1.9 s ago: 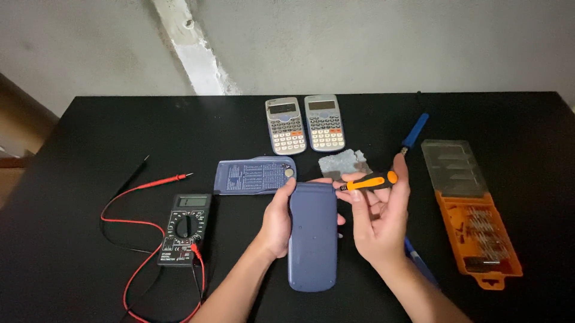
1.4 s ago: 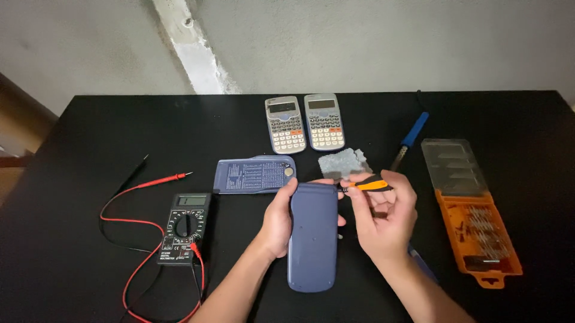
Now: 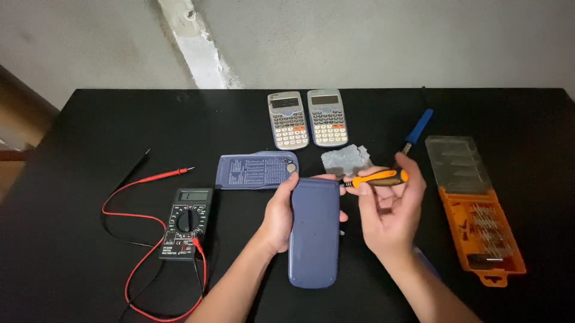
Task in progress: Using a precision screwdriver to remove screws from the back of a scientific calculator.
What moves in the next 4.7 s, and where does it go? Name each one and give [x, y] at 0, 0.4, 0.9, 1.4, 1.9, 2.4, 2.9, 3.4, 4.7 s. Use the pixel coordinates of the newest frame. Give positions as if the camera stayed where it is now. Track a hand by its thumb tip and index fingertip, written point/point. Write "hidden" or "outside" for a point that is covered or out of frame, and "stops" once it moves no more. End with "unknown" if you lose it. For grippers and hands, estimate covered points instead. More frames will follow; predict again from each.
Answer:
right hand: [368, 184]/[406, 154] [362, 190]/[399, 165] [363, 186]/[398, 168] [363, 186]/[394, 167] [360, 189]/[385, 168] [363, 189]/[387, 165] [365, 187]/[387, 173] [365, 190]/[396, 160] [375, 188]/[404, 159]

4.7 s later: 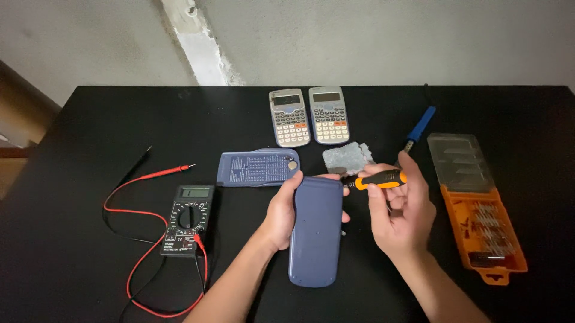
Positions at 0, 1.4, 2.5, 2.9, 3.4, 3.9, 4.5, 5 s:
orange and black precision screwdriver: [377, 180] [379, 185] [377, 185] [378, 192] [374, 188] stops
right hand: [375, 185]/[405, 155] [381, 187]/[394, 175] [383, 191]/[402, 163] [378, 193]/[397, 173] [374, 199]/[394, 175] [371, 199]/[395, 179] [368, 200]/[390, 181] [372, 196]/[392, 180]

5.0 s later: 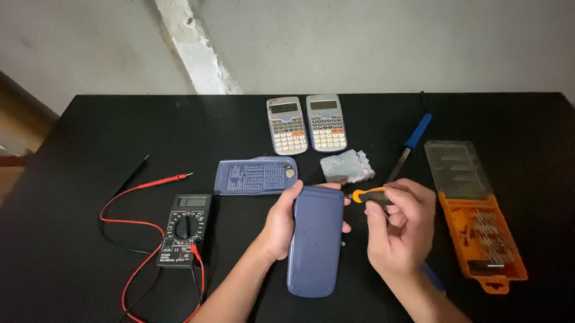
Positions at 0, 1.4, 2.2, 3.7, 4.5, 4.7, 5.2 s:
right hand: [372, 206]/[391, 191] [374, 206]/[397, 183] [367, 206]/[384, 184] [368, 205]/[392, 189] [373, 206]/[391, 184] [376, 204]/[381, 183] [382, 203]/[397, 187]

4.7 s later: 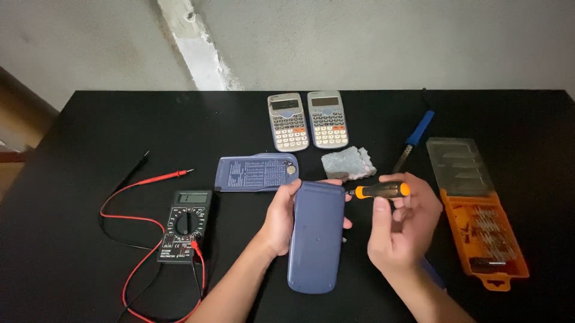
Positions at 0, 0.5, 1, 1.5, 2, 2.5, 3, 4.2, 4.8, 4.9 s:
right hand: [377, 201]/[383, 180] [383, 200]/[399, 184] [385, 202]/[405, 183] [386, 202]/[401, 182] [390, 204]/[400, 178] [377, 203]/[398, 183] [389, 195]/[402, 173] [380, 197]/[390, 178] stops

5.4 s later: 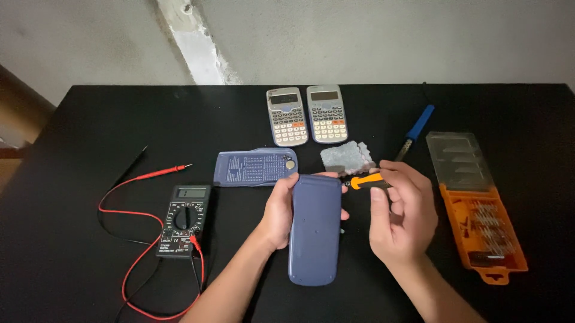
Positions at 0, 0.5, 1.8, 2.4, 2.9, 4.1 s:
right hand: [378, 188]/[386, 173] [379, 190]/[391, 173] [385, 183]/[388, 167] [374, 188]/[387, 173] [379, 188]/[389, 171] [379, 194]/[400, 177]

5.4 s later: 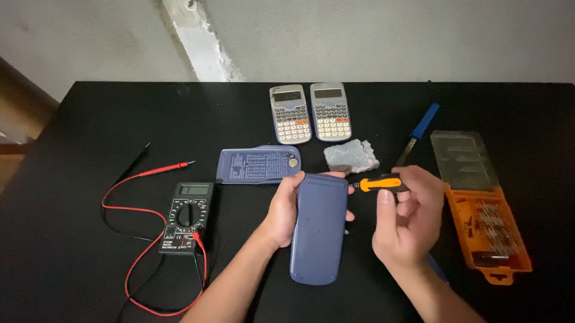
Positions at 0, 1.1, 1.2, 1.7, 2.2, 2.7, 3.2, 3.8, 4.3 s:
right hand: [385, 193]/[402, 174] [383, 197]/[394, 179] [384, 194]/[400, 178] [385, 193]/[408, 171] [376, 189]/[399, 170] [369, 186]/[388, 161] [368, 185]/[390, 161] [369, 193]/[388, 173] [364, 200]/[386, 181]

